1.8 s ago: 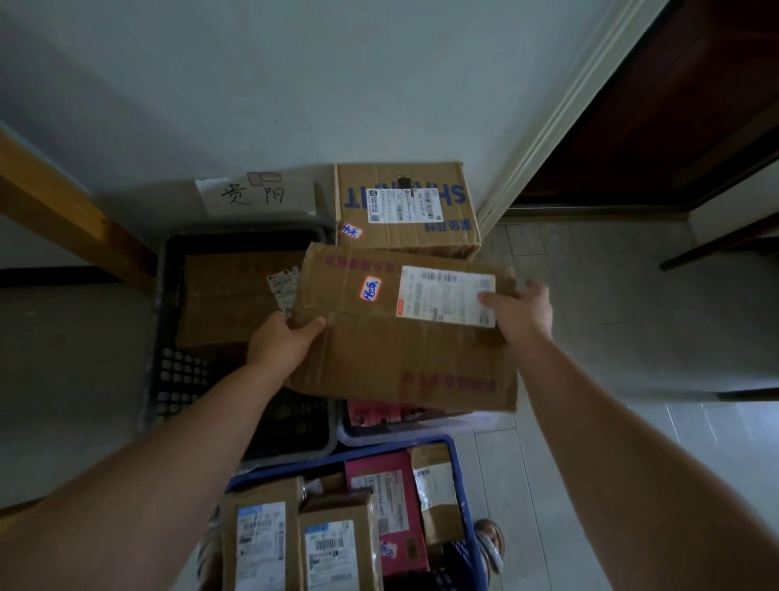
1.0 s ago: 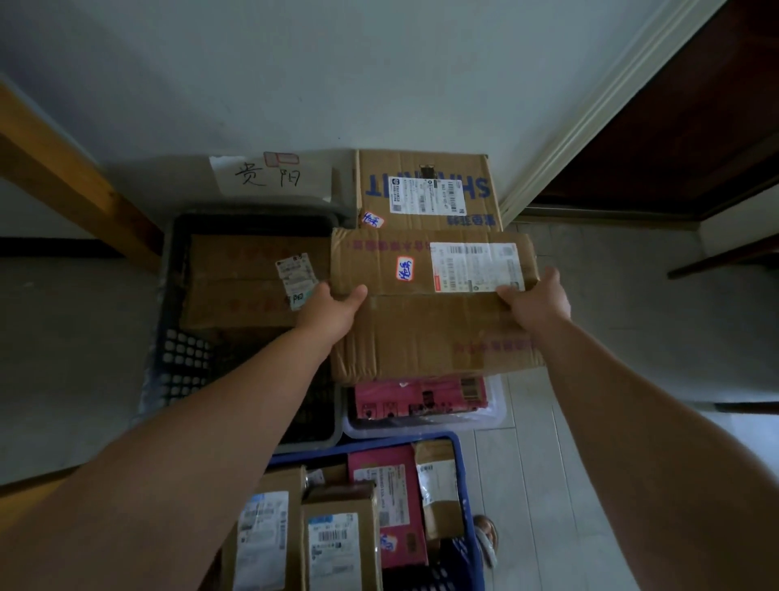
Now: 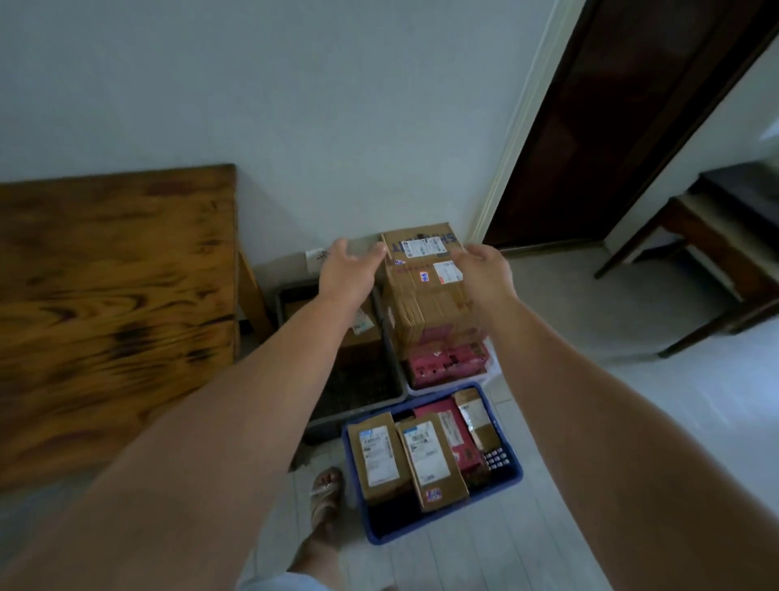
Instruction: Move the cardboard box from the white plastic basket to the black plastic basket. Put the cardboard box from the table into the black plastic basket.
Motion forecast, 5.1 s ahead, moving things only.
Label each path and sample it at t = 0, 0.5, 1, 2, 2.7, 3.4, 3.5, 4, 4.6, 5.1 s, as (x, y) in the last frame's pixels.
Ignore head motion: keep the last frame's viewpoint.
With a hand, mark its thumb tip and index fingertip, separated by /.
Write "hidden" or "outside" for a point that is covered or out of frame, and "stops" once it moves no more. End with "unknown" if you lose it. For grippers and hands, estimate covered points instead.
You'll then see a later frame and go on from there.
left hand: (381, 240)/(346, 235) (207, 239)/(166, 221) outside unknown
right hand: (451, 247)/(463, 245) (297, 219)/(324, 203) outside outside outside outside outside outside outside unknown

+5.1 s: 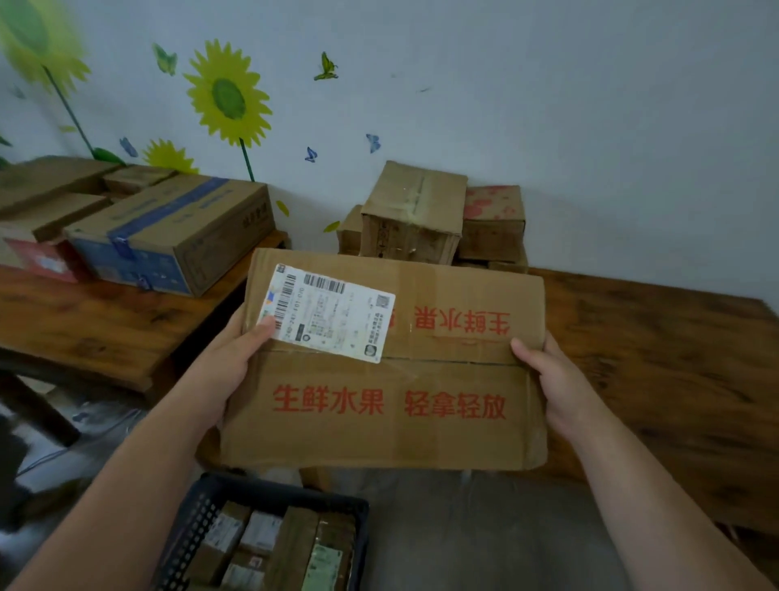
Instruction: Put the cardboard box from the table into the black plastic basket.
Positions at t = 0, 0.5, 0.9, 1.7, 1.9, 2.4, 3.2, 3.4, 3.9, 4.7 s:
fruit cardboard box with red lettering: (389, 362) (604, 535) outside outside outside outside outside outside outside outside
left hand: (272, 312)/(269, 293) (469, 465)/(443, 409) outside outside outside outside outside outside outside (770, 467)/(758, 480)
right hand: (509, 338)/(510, 316) outside outside outside outside outside outside outside outside outside

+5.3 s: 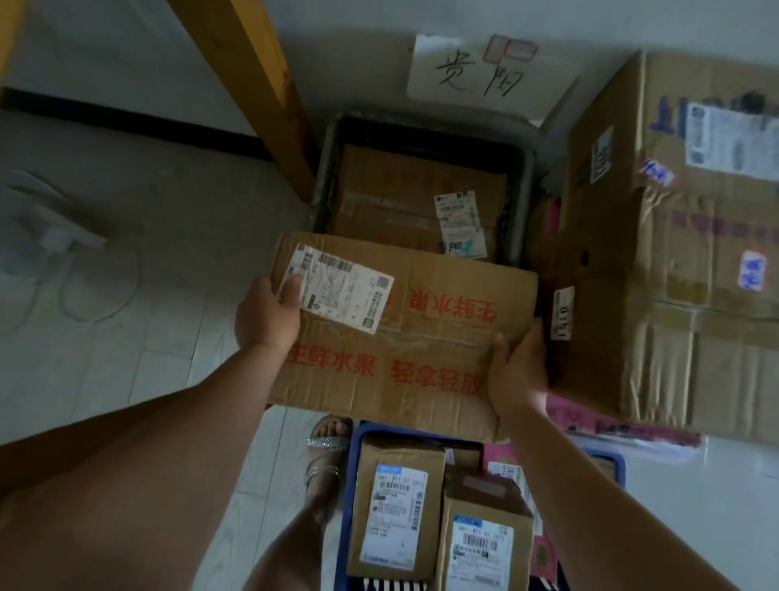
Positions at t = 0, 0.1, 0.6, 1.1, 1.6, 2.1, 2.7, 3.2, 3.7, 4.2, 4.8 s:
left hand: (292, 272)/(275, 287) (294, 274)/(276, 281) (325, 305)/(307, 266) (331, 311)/(316, 275) (359, 301)/(327, 250) unknown
right hand: (499, 331)/(539, 311) (492, 335)/(536, 308) (427, 374)/(466, 311) (428, 374)/(456, 313) (447, 408)/(495, 336) unknown

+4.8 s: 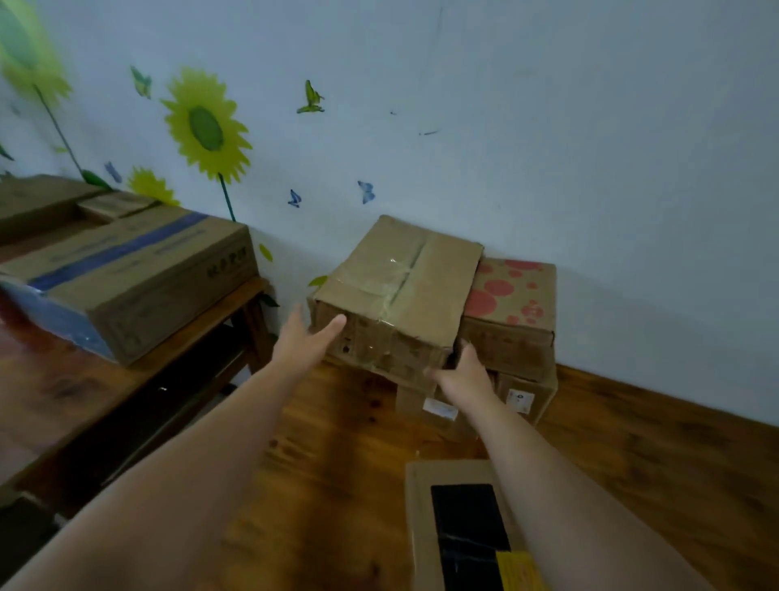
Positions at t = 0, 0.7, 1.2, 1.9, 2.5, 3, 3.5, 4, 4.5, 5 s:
worn taped cardboard box with yellowish label: (396, 301) (374, 289) (420, 390) (532, 540) outside outside outside outside hidden hidden
left hand: (342, 312)/(301, 298) (288, 306)/(298, 293) (287, 498)/(294, 464) outside/(431, 579) outside outside/(428, 526) outside outside outside outside
right hand: (425, 365)/(461, 339) (411, 358)/(428, 330) (548, 555)/(557, 475) outside outside outside outside outside unknown

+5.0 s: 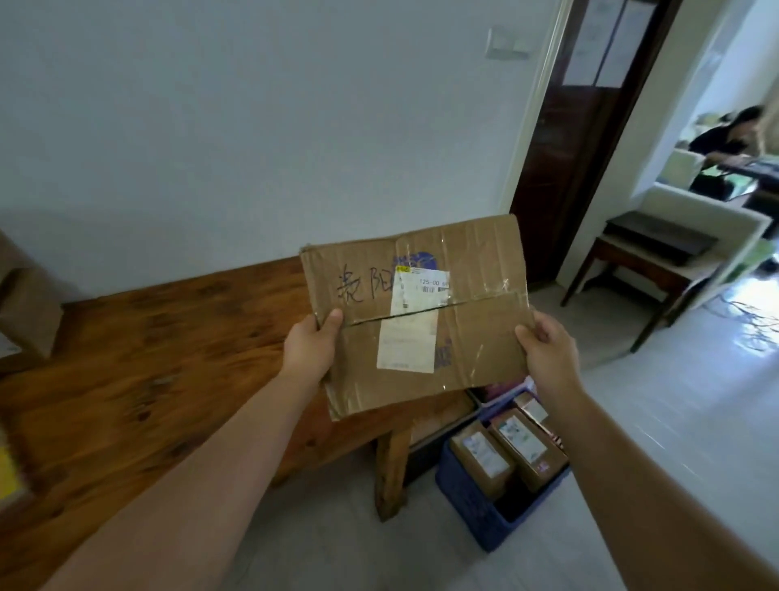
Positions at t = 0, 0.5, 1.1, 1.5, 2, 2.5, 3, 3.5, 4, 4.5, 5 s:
worn taped cardboard box with yellowish label: (420, 316) (472, 241) (454, 252) (420, 294) (399, 336) (398, 350) (403, 351) (403, 351) (403, 351) (403, 351) hidden
left hand: (332, 304)/(332, 313) (412, 233)/(411, 245) (407, 255)/(401, 259) (381, 307)/(373, 311) (366, 345)/(362, 349) (369, 359)/(365, 358) (393, 317)/(377, 322) (432, 278)/(413, 282) (471, 262)/(440, 259) (377, 246)/(340, 241) (52, 324)/(3, 317)
right hand: (517, 324)/(514, 308) (545, 243)/(540, 235) (502, 252)/(495, 249) (460, 288)/(455, 286) (433, 332)/(428, 329) (430, 345)/(427, 340) (437, 306)/(439, 303) (470, 277)/(468, 274) (504, 257)/(494, 250) (435, 234)/(424, 223) (211, 287)/(208, 273)

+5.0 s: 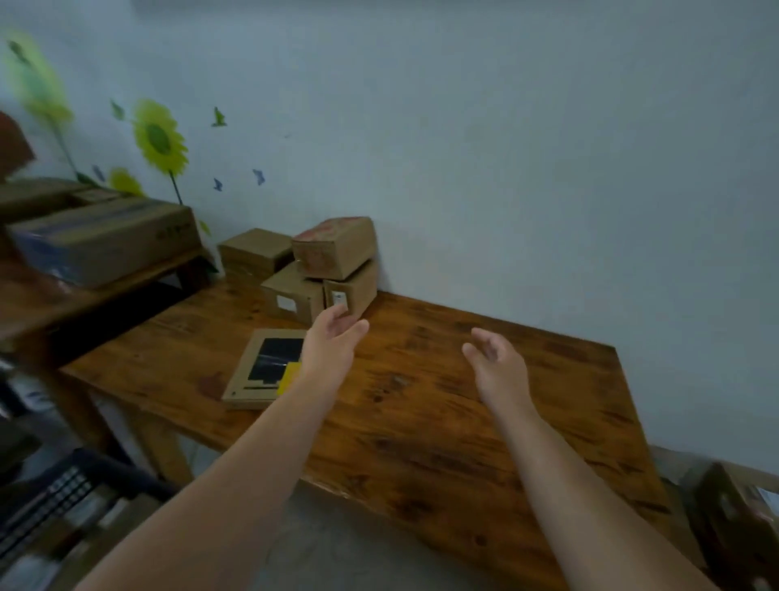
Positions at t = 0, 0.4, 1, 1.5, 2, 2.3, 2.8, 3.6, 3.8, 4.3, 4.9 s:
small plain cardboard box with handwriting and blue-white label: (256, 256) (256, 256) (256, 256) (256, 256) (249, 249) (231, 233) (195, 246) (186, 255) (190, 259) (205, 286) (197, 275)
left hand: (362, 317)/(345, 299) (287, 283)/(275, 272) (223, 251)/(216, 246) (218, 245)/(205, 245) (214, 245)/(212, 249) (191, 232)/(188, 230) (134, 235)/(133, 222) (131, 266)/(131, 246) (124, 255)/(132, 246) (137, 255)/(148, 244) (143, 261)/(139, 262)
right hand: (467, 340)/(471, 326) (365, 286)/(371, 276) (267, 254)/(271, 250) (264, 254)/(284, 255) (259, 254)/(276, 252) (246, 245)/(263, 240) (223, 256)/(241, 240) (209, 251)/(225, 242) (217, 264)/(222, 246) (253, 274)/(255, 285) (231, 287)/(232, 290)

